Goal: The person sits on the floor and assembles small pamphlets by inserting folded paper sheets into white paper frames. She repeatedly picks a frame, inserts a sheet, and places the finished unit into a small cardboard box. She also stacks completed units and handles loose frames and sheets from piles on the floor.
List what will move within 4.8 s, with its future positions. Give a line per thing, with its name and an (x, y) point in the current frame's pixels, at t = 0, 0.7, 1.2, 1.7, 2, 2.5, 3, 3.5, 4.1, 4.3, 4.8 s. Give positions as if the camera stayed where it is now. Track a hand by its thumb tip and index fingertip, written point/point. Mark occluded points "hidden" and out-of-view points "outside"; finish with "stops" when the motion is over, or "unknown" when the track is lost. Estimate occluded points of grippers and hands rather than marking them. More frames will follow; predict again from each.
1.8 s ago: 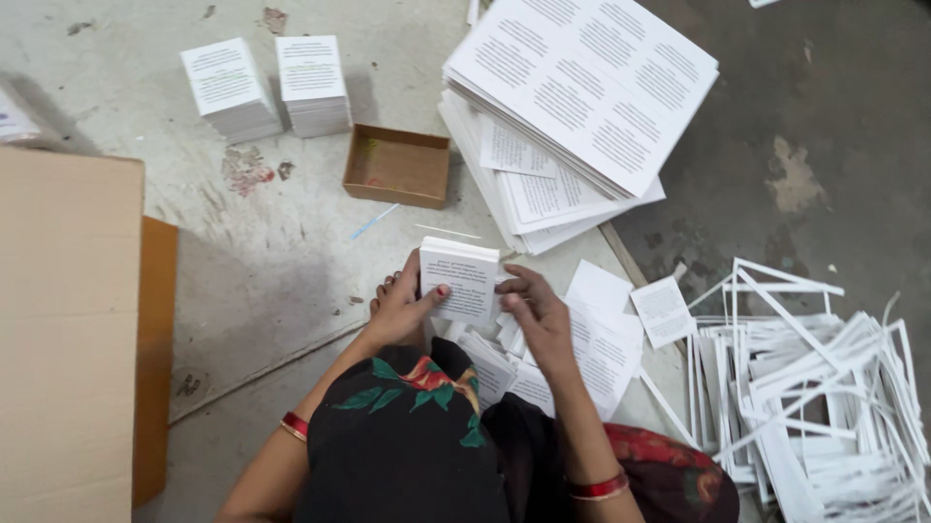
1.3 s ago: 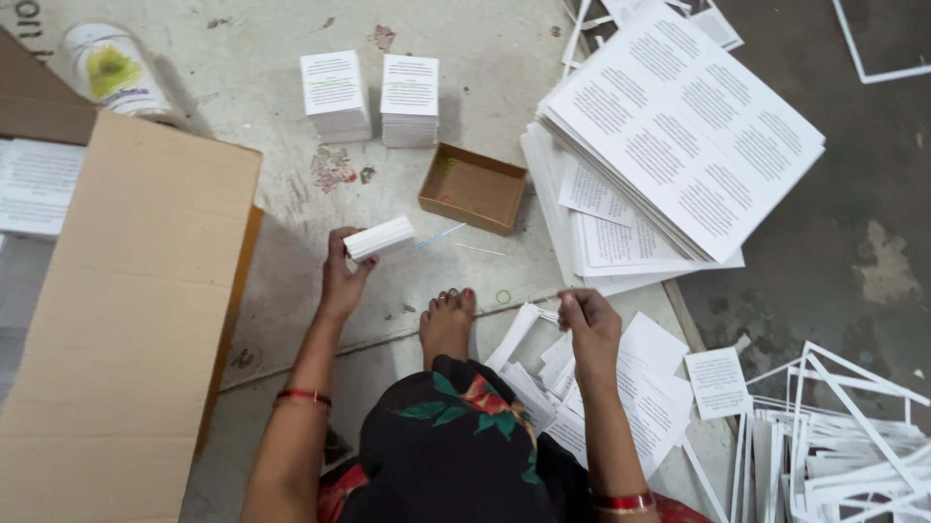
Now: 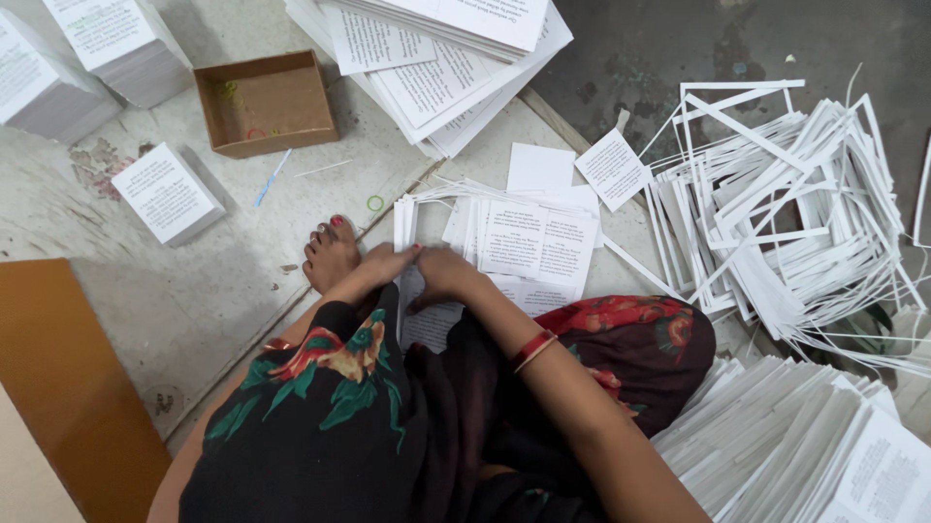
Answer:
stack of printed cards: (431, 320) (436, 327) (437, 320) (434, 318) (438, 309) (437, 301) (439, 305) (444, 312) (456, 318) (449, 206) (438, 222)
left hand: (425, 243)/(403, 256) (413, 258)/(392, 248) (417, 259)/(398, 242) (419, 261)/(401, 241) (419, 267)/(402, 241) (407, 250)/(375, 211) (441, 302)/(433, 272) (446, 326)/(444, 293) (425, 341)/(440, 295) (409, 253)/(403, 216) (422, 240)/(422, 202)
right hand: (414, 315)/(426, 266) (419, 322)/(433, 291) (424, 319)/(428, 283) (421, 321)/(415, 288) (420, 312)/(405, 280) (420, 301)/(414, 261) (534, 188)/(542, 180) (463, 212)/(494, 191) (463, 212)/(492, 193) (477, 212)/(493, 182) (430, 244)/(441, 205)

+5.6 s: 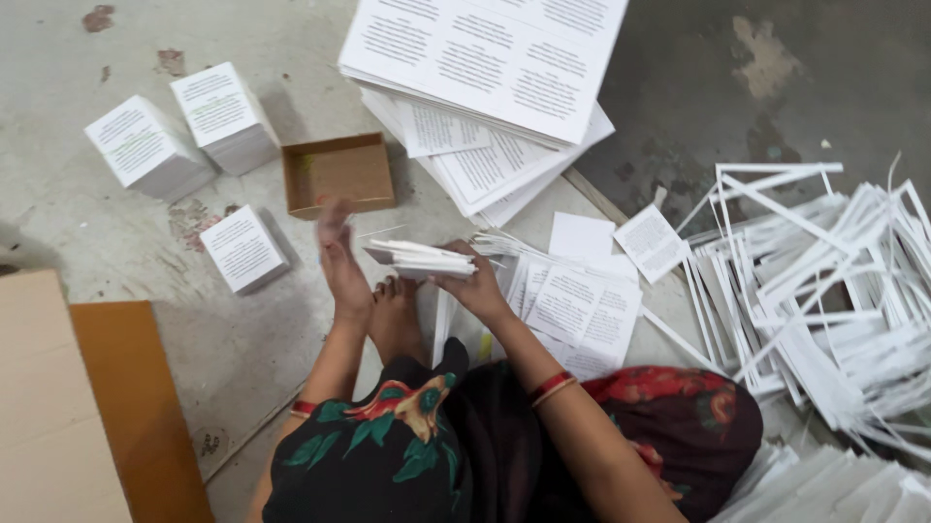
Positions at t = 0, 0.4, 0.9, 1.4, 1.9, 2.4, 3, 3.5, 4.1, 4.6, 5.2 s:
stack of printed cards: (420, 259) (400, 246) (395, 241) (366, 234) (222, 239) (234, 253) stops
stack of printed cards: hidden hidden hidden hidden hidden (511, 292) (525, 303) (536, 305) (549, 295) (543, 297) (534, 289)
bunch of white paper frame strips: (448, 312) (448, 312) (448, 312) (448, 312) (448, 312) (448, 312) (448, 312) (461, 271) (475, 271) (470, 269) (464, 262)
left hand: (346, 241)/(357, 208) (374, 224)/(389, 216) (388, 233)/(391, 217) (387, 240)/(366, 221) (228, 238)/(206, 240) (457, 288)/(457, 284) (531, 292)/(512, 282) (545, 296)/(531, 273) (553, 298)/(548, 283) (545, 291)/(536, 268) (540, 288)/(525, 261)
right hand: (430, 279)/(433, 255) (408, 263)/(408, 233) (419, 255)/(421, 224) (406, 239)/(405, 201) (461, 256)/(465, 220) (610, 290)/(613, 289) (535, 312)/(573, 284) (513, 267)/(528, 237) (534, 229)/(543, 240) (557, 240)/(561, 245) (557, 249)/(568, 241)

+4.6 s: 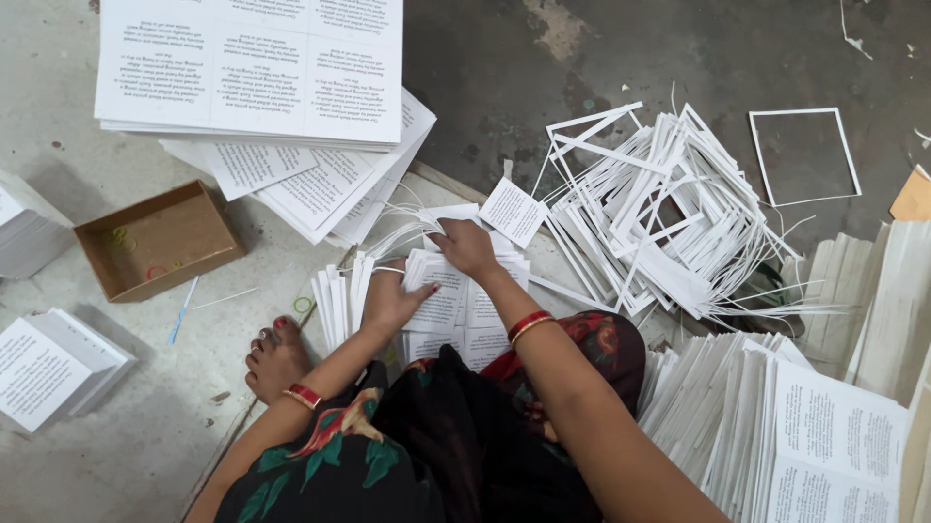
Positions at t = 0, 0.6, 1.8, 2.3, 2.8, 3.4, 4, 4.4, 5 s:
stack of printed cards: (433, 292) (423, 287) (394, 316) (395, 286) (395, 277) (28, 335) (31, 347) (20, 375) (20, 375)
left hand: (433, 286)/(418, 266) (428, 285)/(407, 263) (391, 329)/(386, 283) (398, 298)/(378, 257) (408, 292)/(389, 257) (25, 340)/outside (30, 354)/(5, 357) (195, 292)/(203, 271) (439, 303)/(409, 285)
right hand: (429, 234)/(436, 237) (434, 242)/(442, 231) (434, 254)/(435, 222) (402, 302)/(405, 269) (402, 286)/(404, 255) (370, 279)/(363, 230) (478, 272)/(479, 249) (470, 284)/(467, 275) (473, 229)/(473, 211)

